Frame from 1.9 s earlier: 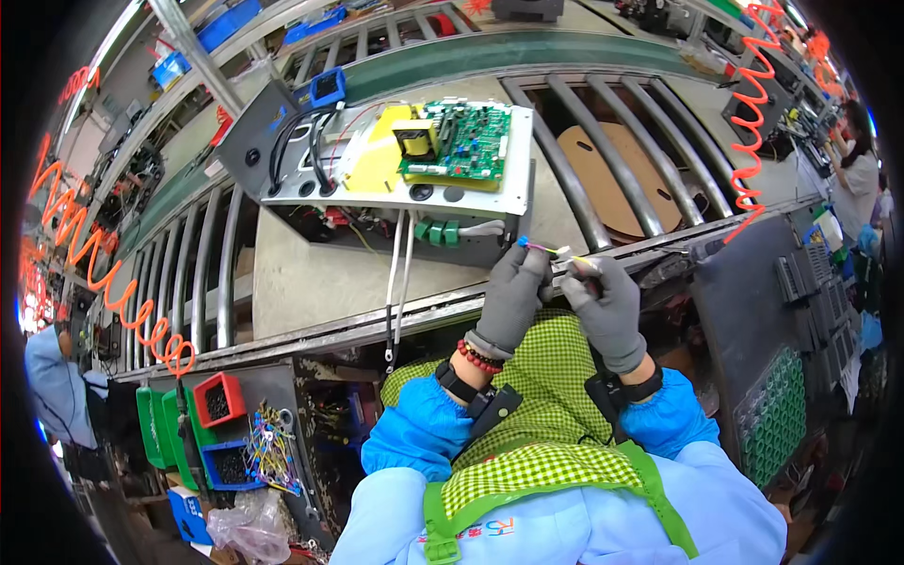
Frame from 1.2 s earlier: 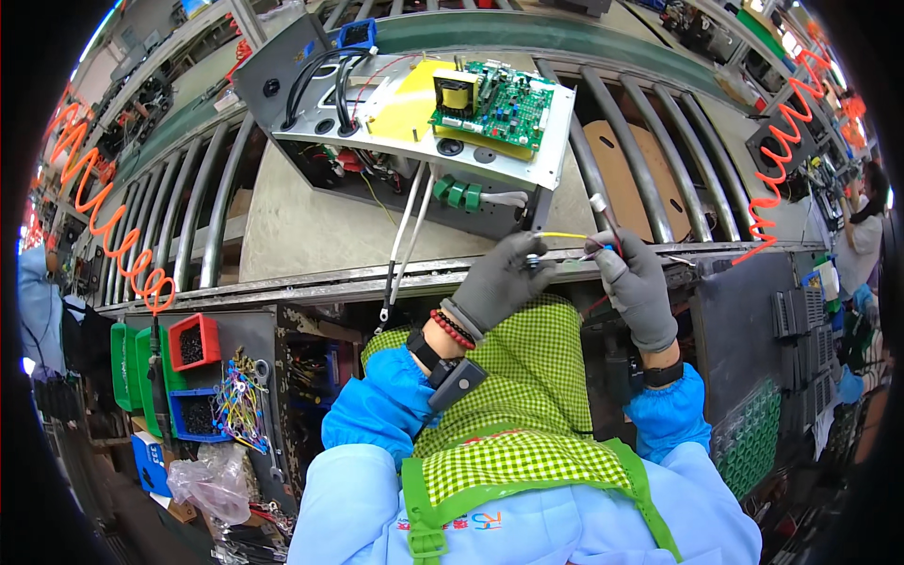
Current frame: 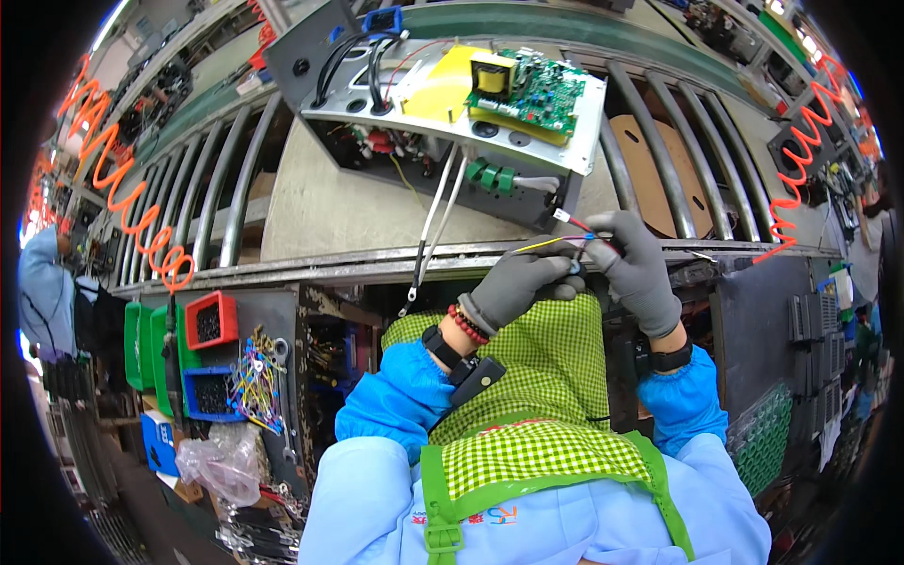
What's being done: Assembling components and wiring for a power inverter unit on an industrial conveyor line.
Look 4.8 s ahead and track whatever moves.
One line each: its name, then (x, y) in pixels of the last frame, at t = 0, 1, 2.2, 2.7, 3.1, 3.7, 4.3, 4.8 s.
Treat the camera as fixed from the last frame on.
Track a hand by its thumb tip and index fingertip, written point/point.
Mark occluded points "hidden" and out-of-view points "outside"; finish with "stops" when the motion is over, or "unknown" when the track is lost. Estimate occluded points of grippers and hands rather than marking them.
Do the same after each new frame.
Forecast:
bunch of red, black and yellow wires: (585, 240) (587, 240) (571, 245) (572, 237) (582, 239) (599, 241) (586, 195) hidden
left hand: (566, 259)/(579, 252) (561, 252)/(582, 260) (554, 236)/(566, 217) (553, 245)/(569, 226) (566, 256)/(576, 232) (591, 260)/(576, 230) (548, 219)/(539, 210) (510, 200)/(521, 183)
right hand: (596, 240)/(593, 225) (745, 167)/(721, 140) (618, 227)/(612, 224) (586, 237)/(583, 240) (591, 235)/(590, 239) (604, 251)/(590, 239) (593, 195)/(588, 187) (558, 183)/(547, 161)

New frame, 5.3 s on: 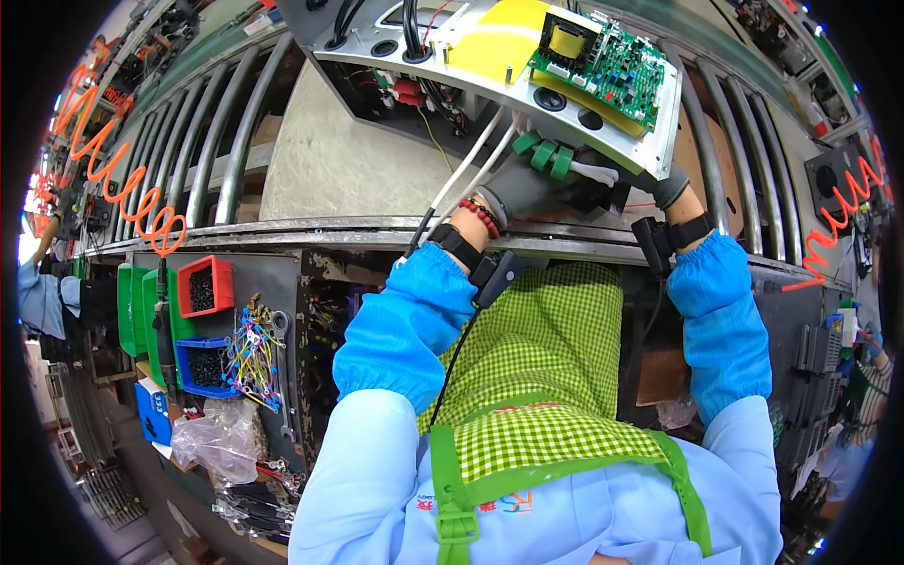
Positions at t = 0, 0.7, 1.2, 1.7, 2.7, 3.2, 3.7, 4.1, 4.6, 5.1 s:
left hand: (569, 200)/(578, 169) (576, 187)/(573, 172) (587, 187)/(589, 175) (584, 190)/(593, 171) (574, 200)/(591, 178) (587, 207)/(593, 188) (594, 196)/(603, 175) (595, 185)/(601, 165) (596, 191)/(600, 172) (595, 185)/(608, 159)
right hand: (610, 164)/(597, 139) (623, 184)/(615, 163) (600, 199)/(595, 168) (599, 179)/(598, 160) (595, 180)/(598, 149) (596, 184)/(597, 159) (603, 180)/(606, 159) (604, 179)/(605, 161) (606, 175)/(605, 153) (605, 182)/(600, 159)

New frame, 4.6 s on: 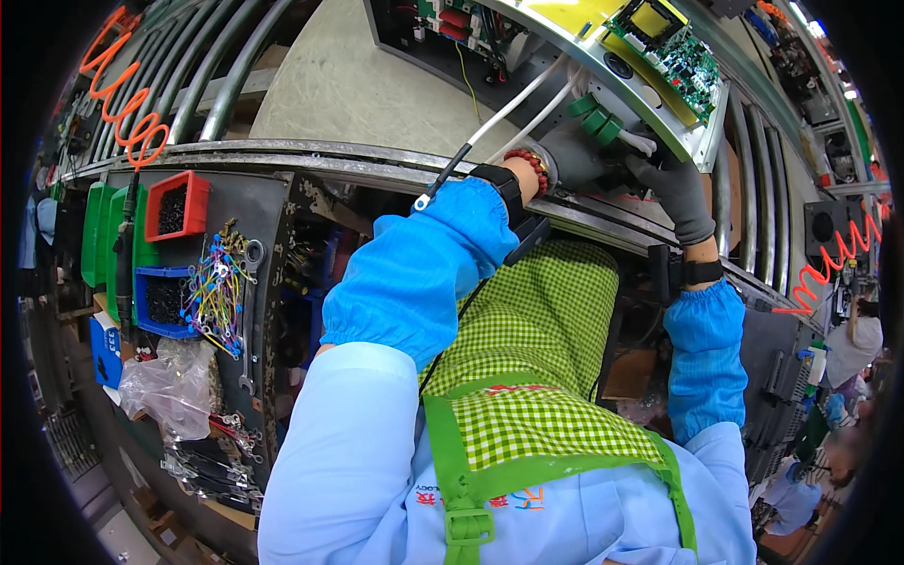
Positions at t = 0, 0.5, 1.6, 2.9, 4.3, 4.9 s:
left hand: (616, 172)/(624, 155) (619, 165)/(636, 143) (621, 169)/(632, 155) (614, 190)/(623, 178) (627, 184)/(640, 165) (634, 176)/(648, 158)
right hand: (634, 157)/(636, 137) (632, 164)/(629, 141) (637, 155)/(636, 137) (643, 157)/(629, 148) (642, 156)/(637, 140) (625, 177)/(632, 132)

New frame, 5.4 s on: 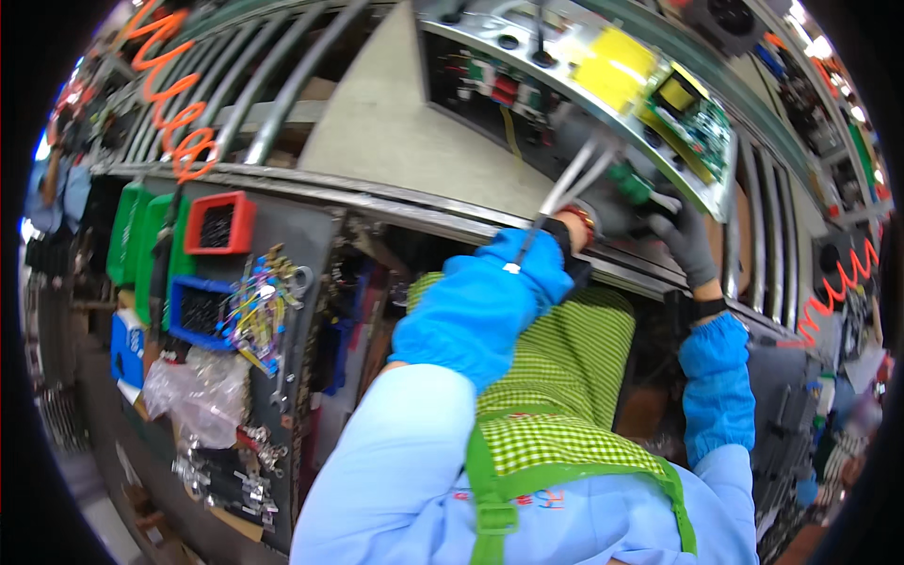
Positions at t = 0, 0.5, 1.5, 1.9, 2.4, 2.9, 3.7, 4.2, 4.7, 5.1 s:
pneumatic angle wrench with orange coiled hose: (161, 261) (161, 261) hidden hidden (396, 177) (461, 222) (373, 268) (543, 273) (570, 249) (570, 245)
left hand: (654, 225)/(663, 210) (631, 267)/(631, 227) unknown
right hand: (652, 216)/(655, 191) (654, 202)/(653, 190) (612, 181)/(619, 176) (622, 198)/(637, 161) (645, 209)/(649, 180) (647, 207)/(646, 192) (646, 202)/(644, 192) (646, 204)/(643, 193) (653, 203)/(651, 191) (654, 207)/(652, 194)

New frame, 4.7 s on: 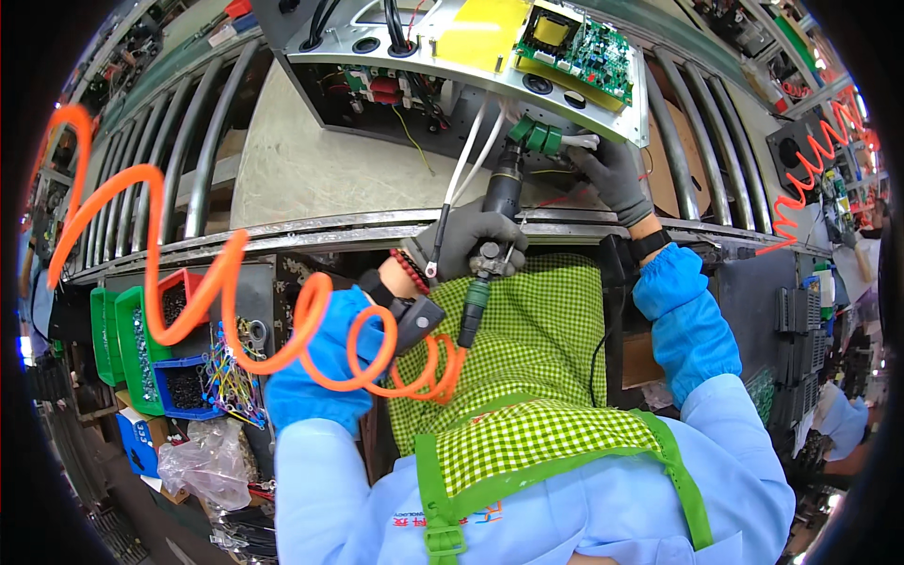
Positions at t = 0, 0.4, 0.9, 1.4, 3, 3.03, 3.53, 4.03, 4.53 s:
pneumatic angle wrench with orange coiled hose: (494, 226) (487, 213) (486, 217) (492, 220) hidden hidden hidden (123, 367) (123, 367)
left hand: (512, 229)/(516, 227) (511, 220)/(517, 224) (521, 223)/(524, 231) (525, 222)/(531, 228) (154, 347)/(161, 334) (147, 345)/(148, 333) (123, 359)/(116, 355) unknown
right hand: (574, 151)/(570, 140) (578, 155)/(573, 142) (582, 151)/(577, 141) (581, 151)/(577, 140) (579, 145)/(573, 133) (579, 145)/(572, 132) (666, 162)/(654, 163) (637, 149)/(631, 180) (659, 122)/(659, 108)

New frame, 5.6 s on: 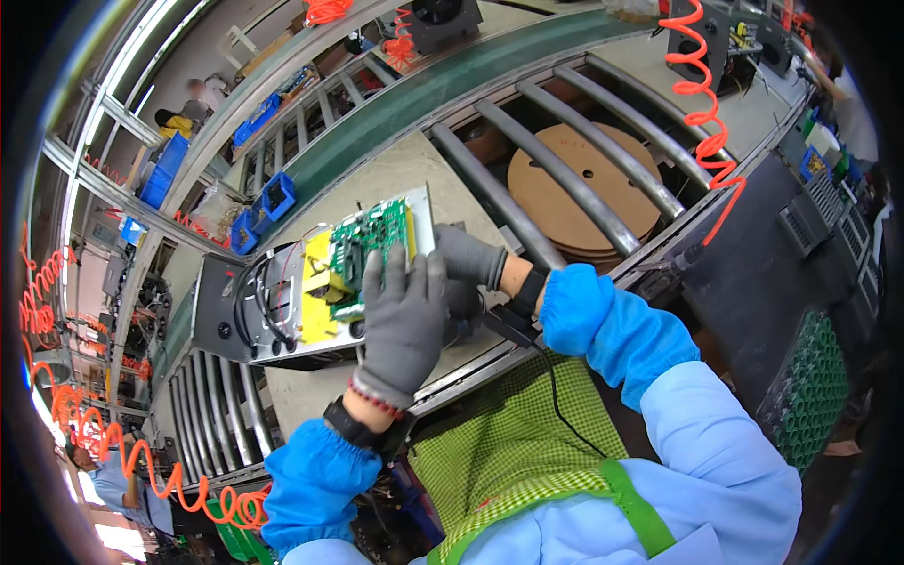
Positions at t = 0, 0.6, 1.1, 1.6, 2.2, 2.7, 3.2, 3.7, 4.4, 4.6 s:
inverter chassis with green circuit board: (336, 290) (316, 342) (305, 351) (323, 372) (323, 357) (321, 340) (336, 278) (346, 268) stops
left hand: (436, 302)/(431, 258) (366, 447)/(372, 435) (353, 455)/(330, 418) (356, 329)/(335, 325) (336, 422)/(302, 411) (421, 419)/(420, 398) (326, 393)/(327, 373) (344, 376)/(324, 353) (356, 384)/(330, 353) (362, 415)/(353, 405)
right hand: (410, 256)/(403, 253) (364, 321)/(356, 320) (371, 337)/(358, 332) (369, 326)/(362, 327) (454, 377)/(436, 352) (464, 395)/(450, 373) (404, 395)/(379, 354) (521, 291)/(521, 257) (795, 274)/(793, 261) (660, 309)/(653, 280)

